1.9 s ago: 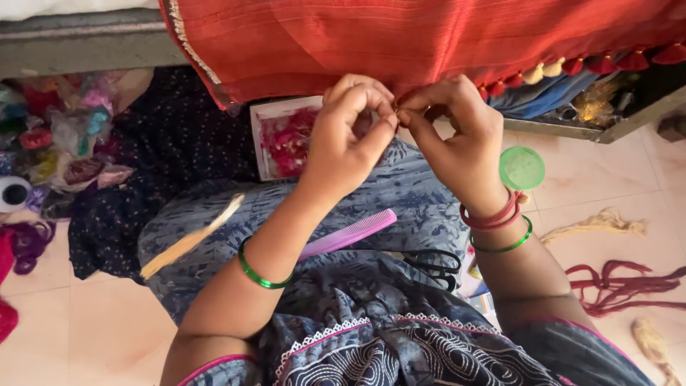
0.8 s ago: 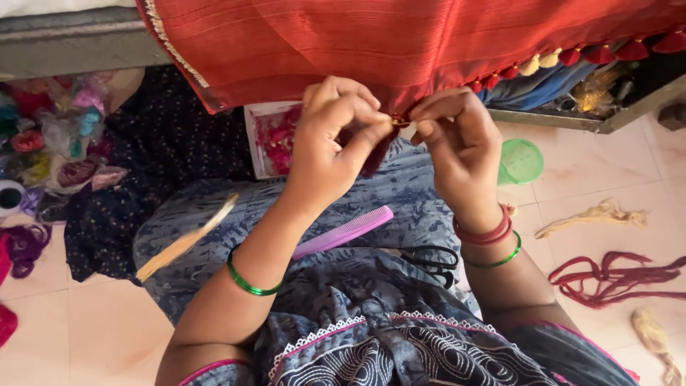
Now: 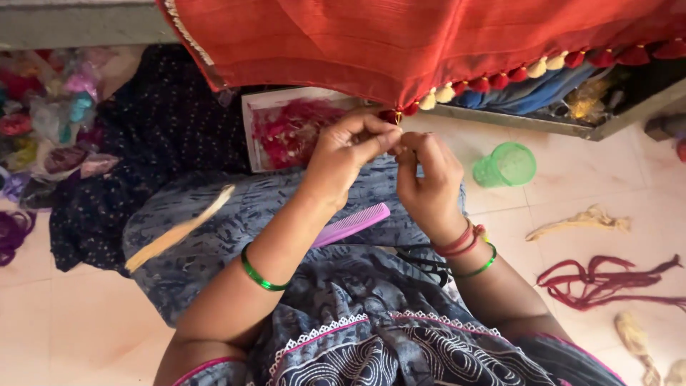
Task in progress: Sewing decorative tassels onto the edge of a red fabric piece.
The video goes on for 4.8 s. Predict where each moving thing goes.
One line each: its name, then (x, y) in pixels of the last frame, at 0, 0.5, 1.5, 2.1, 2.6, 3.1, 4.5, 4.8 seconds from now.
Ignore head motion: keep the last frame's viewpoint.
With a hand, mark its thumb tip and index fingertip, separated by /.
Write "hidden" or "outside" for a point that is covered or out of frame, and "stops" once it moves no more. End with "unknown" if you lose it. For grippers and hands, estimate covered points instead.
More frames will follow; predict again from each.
red fabric with tassels: (413, 41) (415, 47) (409, 36) (409, 45) (407, 52) (404, 41) (394, 63) (394, 63)
black-handled scissors: (418, 258) (415, 264) (469, 188) (551, 175) (530, 166) (524, 147) (458, 197) (429, 263)
dark red thread bundle: (384, 118) hidden hidden (361, 140) (353, 142) hidden (358, 171) (335, 227)
short gold thread: (398, 120) (392, 114) (380, 102) hidden hidden hidden hidden hidden
left hand: (392, 136)/(390, 136) (389, 110)/(386, 100) (366, 110)/(364, 112) (415, 89)/(411, 87) (416, 99)/(413, 89) (389, 98)/(397, 98) (348, 161)/(358, 166) (313, 237)/(325, 246)
right hand: (410, 145)/(407, 142) (440, 291)/(422, 264) (477, 228)/(486, 227) (569, 214)/(569, 199) (552, 200)/(559, 190) (533, 192)/(551, 166) (481, 229)/(488, 209) (459, 268)/(436, 253)

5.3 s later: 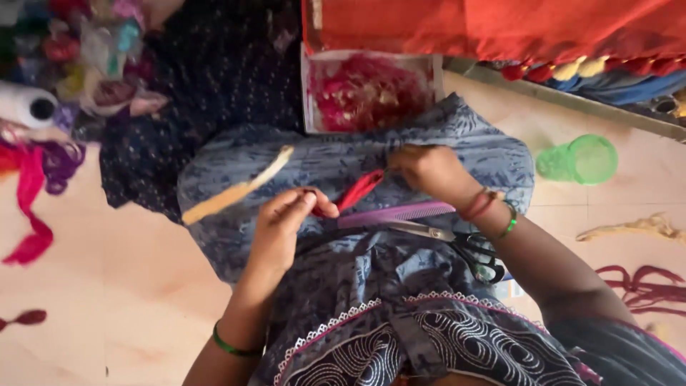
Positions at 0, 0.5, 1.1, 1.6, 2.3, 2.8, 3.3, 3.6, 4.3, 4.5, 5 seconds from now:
red fabric with tassels: (488, 28) outside (488, 8) (483, 26) (500, 19) (502, 15) (502, 9) (479, 10) (460, 12) (460, 12) (470, 9)
dark red thread bundle: (356, 191) (587, 70) (442, 138) (466, 153) (453, 138) (442, 125) (448, 111) (496, 52) (489, 108) (488, 121) (484, 149)
thin metal needle: hidden hidden hidden hidden hidden (487, 94) (531, 65) hidden hidden hidden hidden
left hand: (313, 194)/(328, 202) (512, 77)/(511, 77) (438, 95)/(450, 88) (441, 115)/(443, 117) (453, 103)/(456, 128) (448, 86)/(467, 116) (446, 77)/(465, 97) (444, 70)/(463, 94) (445, 100)/(456, 82) (469, 151)/(495, 106) (426, 86)/(425, 64)
right hand: (402, 169)/(393, 164) (522, 106)/(537, 91) (459, 105)/(454, 103) (461, 118)/(455, 121) (498, 96)/(502, 100) (515, 72)/(541, 72) (539, 51)/(547, 57) outside unknown

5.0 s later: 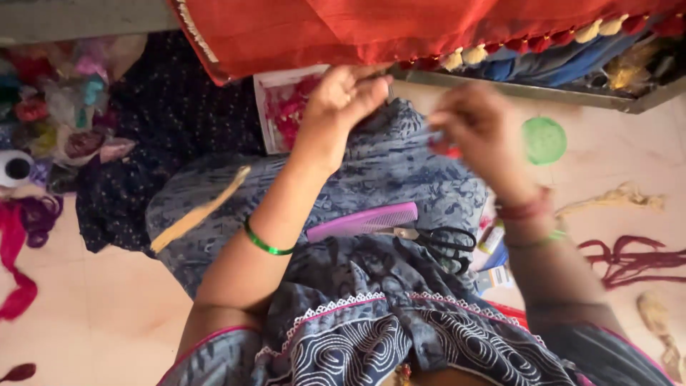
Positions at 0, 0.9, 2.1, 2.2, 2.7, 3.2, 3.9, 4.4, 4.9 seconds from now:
red fabric with tassels: (407, 29) (409, 28) outside (407, 10) (405, 38) (408, 42) (422, 32) (390, 54) hidden
dark red thread bundle: (445, 147) (388, 147) (414, 104) (395, 129) (429, 58) (486, 143) (390, 116) (385, 120) (386, 103)
thin metal needle: hidden hidden (485, 45) (469, 59) hidden hidden hidden hidden hidden
left hand: (383, 98)/(380, 80) (381, 93)/(399, 132) (408, 79)/(431, 103) (401, 79)/(428, 98) (387, 86)/(402, 97) (393, 116)/(399, 105) (378, 114)/(380, 110) (392, 80)/(394, 83) (406, 58)/(413, 77)
right hand: (445, 114)/(448, 110) (400, 113)/(395, 112) (460, 44)/(473, 53) (460, 47)/(480, 47) unknown

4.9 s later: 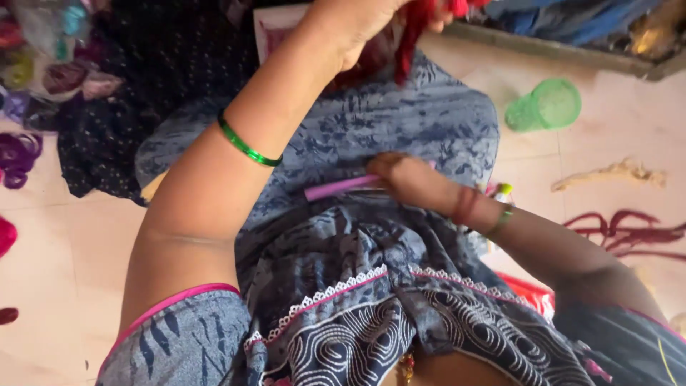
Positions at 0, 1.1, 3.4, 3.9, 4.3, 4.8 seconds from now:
purple comb: (354, 184) (469, 122) (365, 185) stops
dark red thread bundle: (411, 41) (402, 53) (410, 71) (402, 89) (429, 93) (394, 81)
left hand: outside/(448, 9) outside/(434, 18) (419, 41)/(425, 48) (426, 42)/(421, 39) (420, 27)/(411, 41) (425, 33)/(416, 32)
right hand: (382, 187)/(372, 171) (459, 131)/(445, 129) (453, 47)/(447, 45) (431, 45)/(410, 63) (512, 85)/(504, 79) (533, 163)/(517, 169)

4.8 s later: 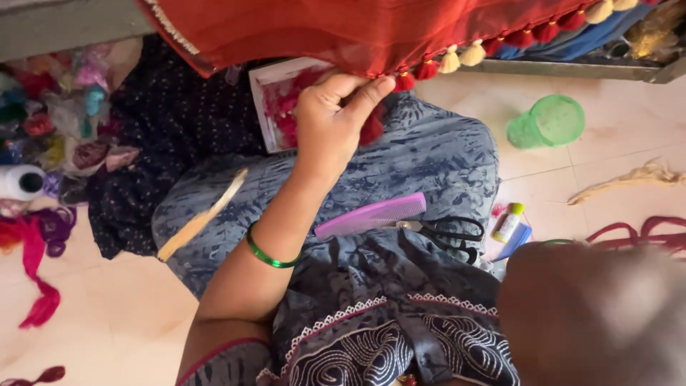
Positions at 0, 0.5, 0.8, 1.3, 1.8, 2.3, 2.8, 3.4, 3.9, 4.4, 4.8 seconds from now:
red fabric with tassels: (375, 30) (382, 30) (388, 30) (398, 25) (395, 29) (399, 28) (371, 1) (334, 13) (399, 10) outside outside
dark red thread bundle: (371, 127) (383, 110) (374, 142) (377, 139) (379, 135) (361, 140) (356, 147) (355, 95) (349, 144) (350, 124) (345, 118)
left hand: (389, 85)/(384, 84) (383, 87)/(388, 101) (375, 81)/(380, 97) (391, 88)/(394, 100) (392, 84)/(398, 100) (389, 90)/(385, 104) (383, 105)/(369, 118) (367, 95)/(365, 81) (366, 94)/(374, 92) (364, 96)/(361, 88) (370, 93)/(369, 92)
right hand: (485, 188)/(478, 193) (421, 146)/(410, 144) (608, 129)/(584, 131) (401, 155)/(389, 112) (396, 152)/(408, 114) (431, 126)/(414, 116) (386, 83)/(356, 81) (360, 64)/(356, 61) (409, 91)/(401, 87) (361, 72)/(352, 70) (368, 88)/(371, 74)

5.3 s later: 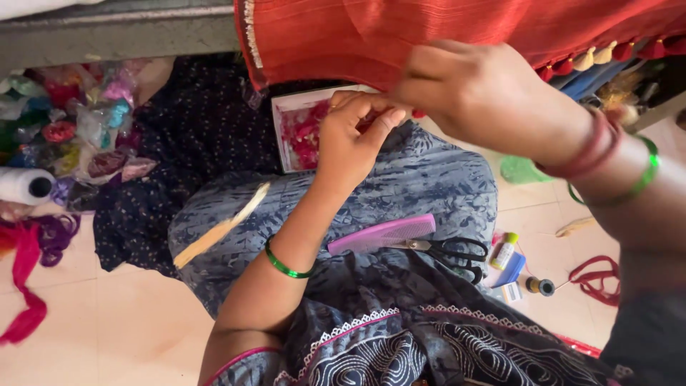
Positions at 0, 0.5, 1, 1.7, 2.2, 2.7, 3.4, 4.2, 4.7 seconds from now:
red fabric with tassels: (445, 28) (434, 38) (423, 40) (424, 45) (420, 43) (417, 42) (423, 42) (416, 49) (419, 43)
dark red thread bundle: (367, 123) (388, 136) (389, 130) (380, 135) (384, 132) (379, 131) (399, 144) (383, 136) (407, 153)
short gold thread: hidden hidden (393, 107) (382, 98) (389, 103) hidden hidden (387, 102) (407, 112)
left hand: (400, 112)/(395, 105) (401, 110)/(401, 107) (387, 106)/(379, 101) (364, 98)/(364, 106) (383, 105)/(379, 97) (401, 118)/(394, 118) (397, 115)/(393, 118) (400, 140)/(398, 136) (386, 119)/(397, 94)
right hand: (415, 108)/(406, 100) (422, 95)/(424, 92) (406, 101)/(408, 105) (403, 104)/(406, 108) (403, 109)/(410, 110) (409, 107)/(415, 104) (413, 118)/(401, 105) (411, 115)/(419, 112) (418, 119)/(425, 112)

